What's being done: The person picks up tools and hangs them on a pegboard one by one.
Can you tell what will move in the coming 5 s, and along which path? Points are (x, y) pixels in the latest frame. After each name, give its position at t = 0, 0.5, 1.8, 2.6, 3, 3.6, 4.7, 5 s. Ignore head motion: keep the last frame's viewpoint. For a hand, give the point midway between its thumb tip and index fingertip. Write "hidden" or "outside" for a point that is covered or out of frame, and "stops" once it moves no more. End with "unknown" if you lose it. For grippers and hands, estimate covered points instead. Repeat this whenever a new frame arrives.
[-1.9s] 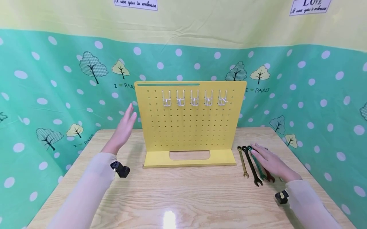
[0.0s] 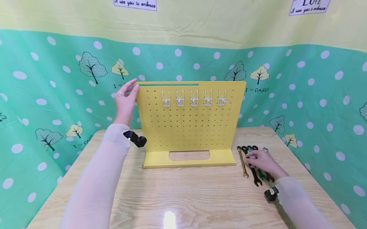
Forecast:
gold wrench: (243, 162) (243, 162) (245, 160) (247, 158) (245, 156) (232, 150) (188, 134) (181, 129)
right hand: (244, 159) (241, 161) (242, 162) (245, 158) (243, 157) (230, 151) (185, 135) (177, 129)

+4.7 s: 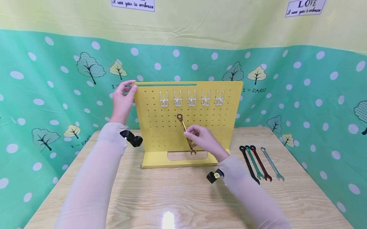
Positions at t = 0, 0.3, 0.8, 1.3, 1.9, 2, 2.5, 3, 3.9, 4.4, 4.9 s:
gold wrench: (186, 134) (179, 129) (170, 122) (169, 122) (168, 120) (168, 119) (167, 118) (166, 118) stops
right hand: (183, 135) (175, 129) (165, 122) (164, 121) (164, 121) (164, 120) (164, 119) (164, 119) (168, 121) (175, 125) (186, 128)

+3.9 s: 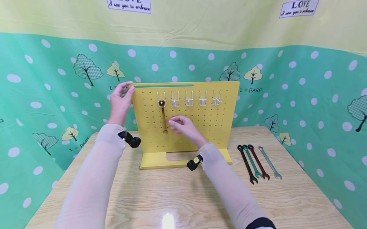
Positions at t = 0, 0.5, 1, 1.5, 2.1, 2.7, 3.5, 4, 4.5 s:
right hand: (166, 122) (173, 125) (184, 129) (203, 137) (223, 146) (240, 155) (244, 159) stops

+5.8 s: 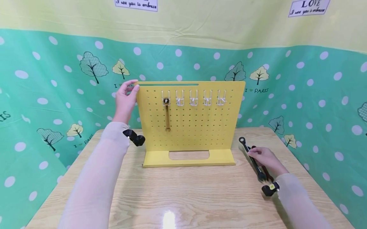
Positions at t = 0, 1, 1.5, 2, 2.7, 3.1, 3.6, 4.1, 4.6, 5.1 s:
black wrench: (251, 158) (247, 149) (233, 144) (215, 140) (190, 129) (185, 124) (183, 124) (182, 122) (182, 120) (180, 119)
right hand: (249, 154) (243, 145) (230, 140) (211, 137) (187, 125) (182, 120) stops

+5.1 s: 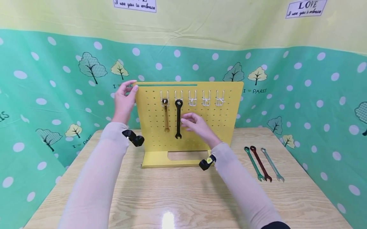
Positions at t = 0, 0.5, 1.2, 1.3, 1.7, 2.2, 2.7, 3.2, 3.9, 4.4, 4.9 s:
green wrench: (253, 163) (253, 163) (253, 163) (253, 163) (253, 163) (253, 163) (253, 163) (250, 164) (251, 163) (250, 161) (246, 157)
right hand: (179, 119) (187, 124) (216, 140) (221, 143) (241, 150) (251, 156) (250, 160) (250, 161) (250, 159) (250, 157) (248, 152)

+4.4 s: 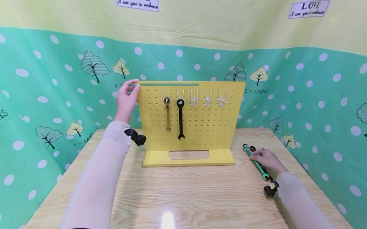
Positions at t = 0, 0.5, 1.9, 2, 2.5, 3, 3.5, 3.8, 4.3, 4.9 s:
green wrench: (255, 162) (253, 157) (215, 133) (211, 131) (200, 122) (198, 122) (196, 118) (196, 117) stops
right hand: (251, 157) (249, 152) (210, 129) (207, 126) (195, 117) (194, 117) (193, 116) (192, 115) (193, 115) (196, 117)

